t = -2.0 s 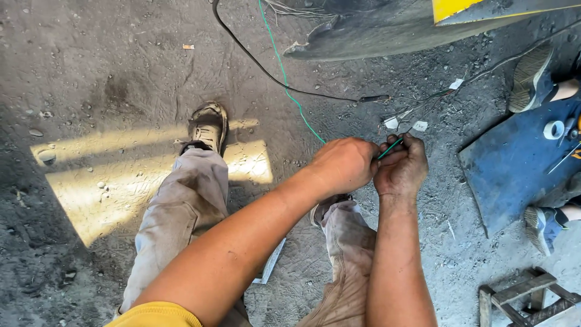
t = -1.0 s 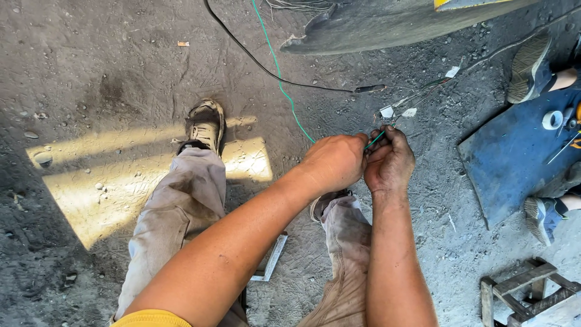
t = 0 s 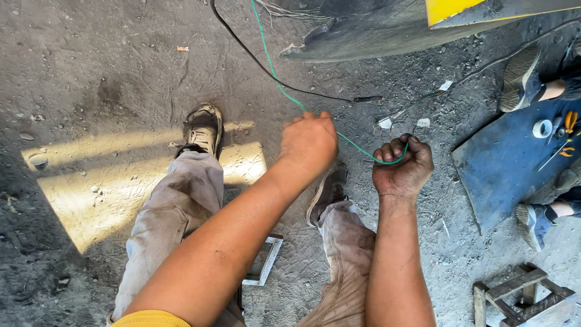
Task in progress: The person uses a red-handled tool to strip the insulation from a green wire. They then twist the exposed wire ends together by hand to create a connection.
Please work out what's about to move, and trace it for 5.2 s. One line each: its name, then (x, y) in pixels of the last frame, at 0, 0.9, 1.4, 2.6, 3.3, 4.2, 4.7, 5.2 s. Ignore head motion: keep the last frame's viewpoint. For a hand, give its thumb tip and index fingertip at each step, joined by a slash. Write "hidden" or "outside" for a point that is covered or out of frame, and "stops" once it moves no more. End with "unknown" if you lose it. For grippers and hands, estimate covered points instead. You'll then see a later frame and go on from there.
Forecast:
thin green wire: (300, 104) (361, 98) (361, 101) (308, 115) (315, 112) (300, 113) stops
left hand: (325, 125)/(322, 125) (372, 165)/(379, 149) (370, 169)/(376, 155) (332, 152)/(330, 156) (357, 166)/(357, 150) (350, 164)/(349, 172) (349, 164)/(347, 171) (352, 161)/(352, 163)
right hand: (415, 141)/(408, 140) (416, 141)/(410, 139) (416, 142)/(411, 141) (411, 138)/(406, 136) (403, 136)/(400, 135) (398, 136)/(396, 134) (398, 136)/(395, 135) (391, 135)/(390, 137)

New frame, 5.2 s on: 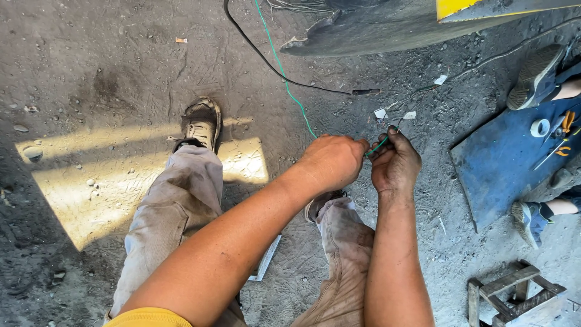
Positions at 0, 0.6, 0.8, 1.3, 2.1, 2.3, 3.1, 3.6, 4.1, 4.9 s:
thin green wire: (300, 106) (298, 104) (298, 103) (298, 103) (298, 104) (299, 104) (297, 101) (310, 100) stops
left hand: (354, 158)/(354, 160) (356, 149)/(354, 147) (356, 150)/(356, 147) (353, 149)/(353, 146) (353, 148)/(351, 146) (352, 148)/(350, 148) (351, 148)/(354, 139) (357, 136)/(356, 134) (368, 134)/(365, 126) (364, 141)/(370, 128)
right hand: (394, 132)/(392, 134) (375, 137)/(377, 144) (374, 137)/(377, 146) (370, 137)/(373, 143) (373, 137)/(371, 134) (374, 137)/(374, 139) (369, 135)/(372, 138) (367, 142)/(372, 140) (370, 144)/(375, 140) (371, 142)/(376, 142)

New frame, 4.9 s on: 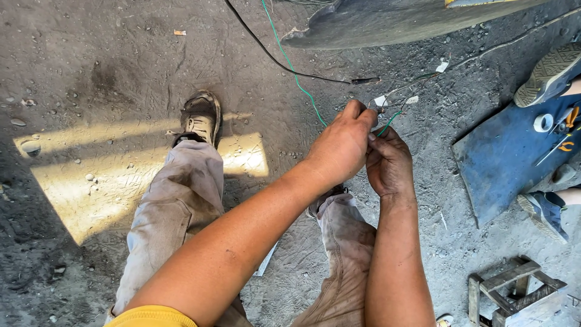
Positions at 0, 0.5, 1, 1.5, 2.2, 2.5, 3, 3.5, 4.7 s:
left hand: (365, 137)/(371, 124) (365, 135)/(363, 130) (364, 133)/(367, 122) (357, 135)/(371, 122) (368, 131)/(364, 130) (364, 133)/(374, 114) (358, 135)/(369, 122) (372, 128)/(365, 126) (360, 132)/(369, 117)

